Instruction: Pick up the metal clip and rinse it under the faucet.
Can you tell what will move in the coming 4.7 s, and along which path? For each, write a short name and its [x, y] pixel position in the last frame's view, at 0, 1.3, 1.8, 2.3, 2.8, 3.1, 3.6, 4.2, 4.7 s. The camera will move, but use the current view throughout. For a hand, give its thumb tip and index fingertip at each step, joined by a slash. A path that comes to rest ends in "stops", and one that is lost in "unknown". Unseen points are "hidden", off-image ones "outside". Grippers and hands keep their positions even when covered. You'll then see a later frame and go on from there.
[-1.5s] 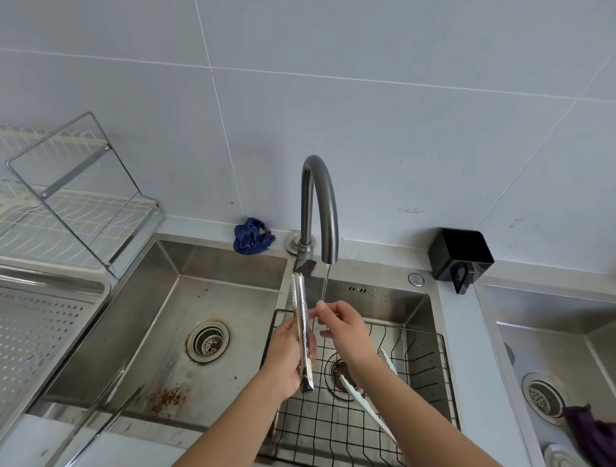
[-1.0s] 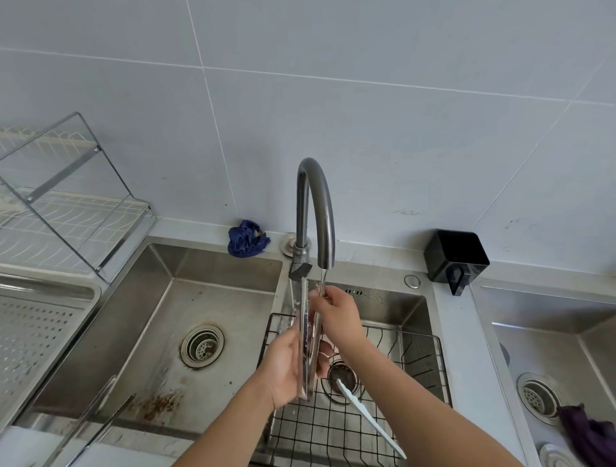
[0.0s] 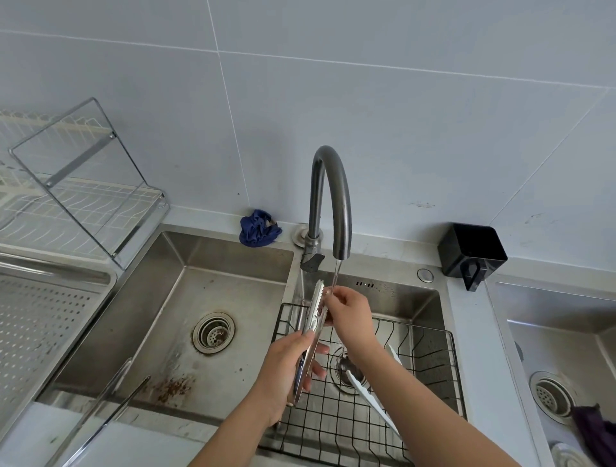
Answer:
stainless steel serrated tongs: [310, 337] [310, 333] [314, 331] [321, 323] [319, 311] [331, 304] [326, 291] [309, 280] [327, 311]
left hand: [313, 332]/[324, 330] [296, 314]/[320, 340] [299, 309]/[318, 339] [306, 302]/[328, 315] [312, 286]/[327, 311] [323, 279]/[340, 289] [313, 274]/[336, 281] [318, 258]/[322, 261] [321, 267]/[323, 276]
right hand: [325, 298]/[316, 302] [328, 268]/[308, 294] [340, 266]/[314, 288] [349, 260]/[331, 284] [327, 266]/[318, 293] [327, 277]/[322, 284] [332, 296]/[337, 275] [310, 274]/[314, 272] [336, 334]/[325, 304]

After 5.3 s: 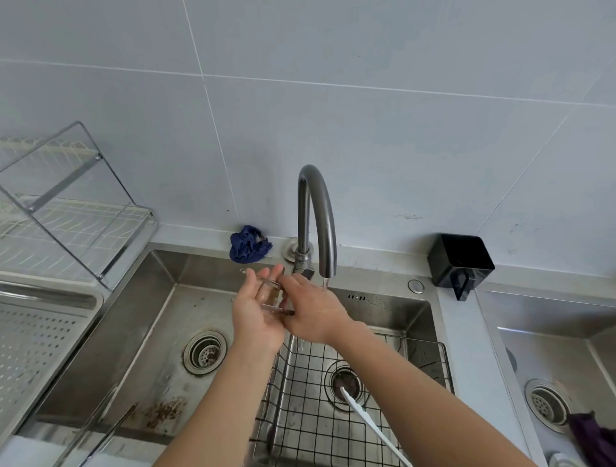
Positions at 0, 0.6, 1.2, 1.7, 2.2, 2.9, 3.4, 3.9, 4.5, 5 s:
stainless steel serrated tongs: [274, 297] [342, 330] [330, 330] [322, 300] [313, 309] [313, 309] [310, 307] [326, 327] [357, 404] [362, 408]
left hand: [254, 270]/[272, 270] [341, 291]/[343, 285] [329, 275]/[334, 296] [329, 262]/[329, 263] [306, 259]/[313, 265] [310, 275]/[323, 288] [291, 267]/[311, 279] [290, 394]/[279, 353] [282, 421]/[279, 378] [286, 414]/[279, 373]
right hand: [282, 311]/[280, 287] [337, 364]/[340, 342] [317, 360]/[327, 347] [305, 314]/[315, 301] [300, 336]/[308, 328] [314, 315]/[312, 326] [321, 291]/[305, 310] [318, 327]/[316, 315] [356, 413]/[377, 390] [345, 437]/[361, 416]

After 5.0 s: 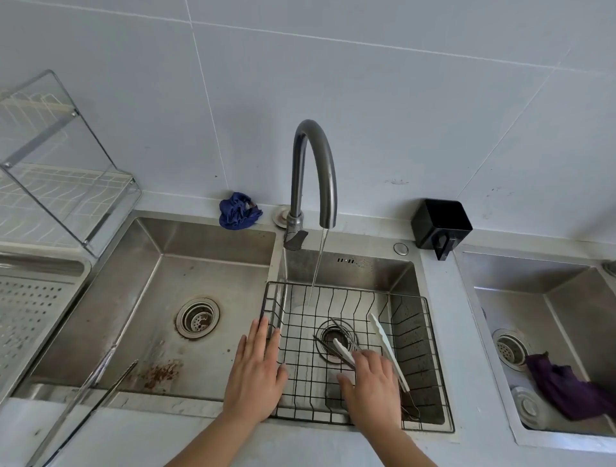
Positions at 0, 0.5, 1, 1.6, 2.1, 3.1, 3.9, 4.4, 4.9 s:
stainless steel serrated tongs: [82, 406] [82, 406] [67, 429] [72, 423] [150, 421] [288, 281] [305, 248] stops
left hand: [284, 365]/[276, 329] [207, 366]/[193, 333] [127, 408]/[85, 387] [117, 409]/[95, 390] [216, 348]/[197, 326] [287, 324]/[290, 331] [294, 315]/[290, 329] stops
right hand: [338, 381]/[352, 363] [292, 371]/[298, 361] [293, 373]/[301, 363] [294, 372]/[301, 361] [298, 360]/[302, 353] [302, 277]/[293, 286] [306, 278]/[302, 274] [312, 267]/[305, 277] [308, 275]/[302, 270]

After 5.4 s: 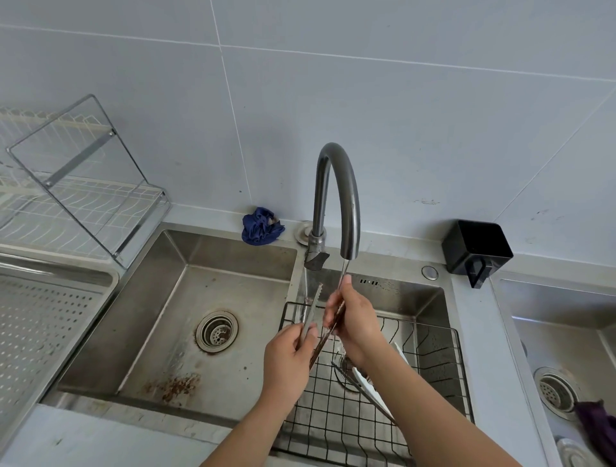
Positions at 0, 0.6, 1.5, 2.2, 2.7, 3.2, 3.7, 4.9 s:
stainless steel serrated tongs: [317, 332] [316, 339] [330, 324] [329, 333] [328, 320] [321, 322] [338, 322] [314, 338]
left hand: [314, 328]/[311, 349] [312, 312]/[323, 340] [336, 305]/[349, 306] [340, 320]/[343, 317] [331, 341]/[333, 338] [323, 343]/[331, 334] [336, 349]/[347, 335] [325, 339]/[324, 343]
right hand: [344, 276]/[328, 305] [332, 283]/[327, 291] [329, 327]/[330, 332] [344, 289]/[341, 302] [353, 275]/[342, 288] [342, 292]/[332, 303] [361, 295]/[348, 300] [337, 280]/[327, 282]

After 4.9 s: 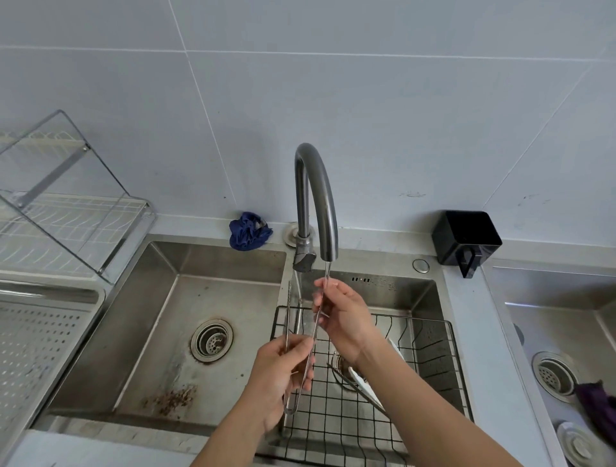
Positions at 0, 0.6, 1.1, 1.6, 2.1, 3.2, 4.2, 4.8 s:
stainless steel serrated tongs: [303, 342] [304, 331] [308, 326] [307, 320] [320, 284] [297, 272] [334, 313] [322, 318]
left hand: [314, 342]/[315, 345] [312, 341]/[305, 351] [316, 336]/[316, 336] [312, 302]/[315, 330] [321, 276]/[331, 284] [311, 252]/[319, 254] [317, 262]/[336, 266] [313, 265]/[315, 288]
right hand: [323, 282]/[313, 284] [324, 281]/[321, 300] [324, 276]/[318, 294] [298, 280]/[303, 274] [301, 279]/[300, 275] [299, 263]/[308, 273] [326, 315]/[329, 321] [318, 338]/[325, 301]

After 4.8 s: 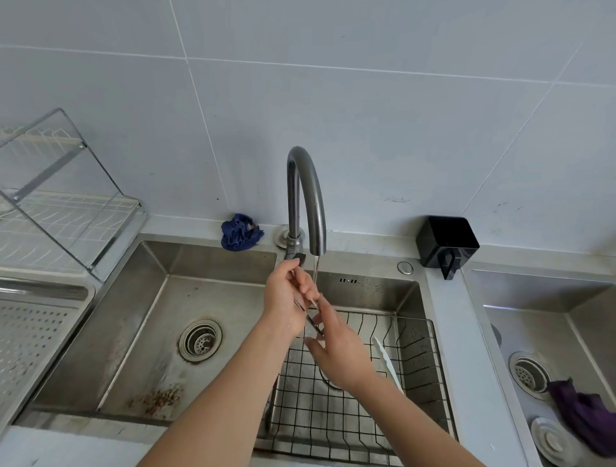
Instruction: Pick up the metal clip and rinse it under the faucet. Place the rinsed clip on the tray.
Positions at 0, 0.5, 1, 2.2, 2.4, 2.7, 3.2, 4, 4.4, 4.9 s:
stainless steel serrated tongs: [310, 313] [268, 273] [310, 305] [331, 380] [325, 391] [327, 387] [336, 394] stops
left hand: [303, 263]/[304, 283] [232, 243]/[251, 244] [316, 269]/[308, 272] [285, 380]/[271, 339] [280, 390]/[269, 345] stops
right hand: [306, 333]/[313, 297] [277, 288]/[276, 263] [306, 292]/[304, 316] [322, 381]/[344, 387] [311, 394]/[338, 380] [330, 400]/[345, 390] [320, 288]/[321, 295] [298, 251]/[306, 258] [299, 248]/[305, 257] [348, 319]/[348, 325]

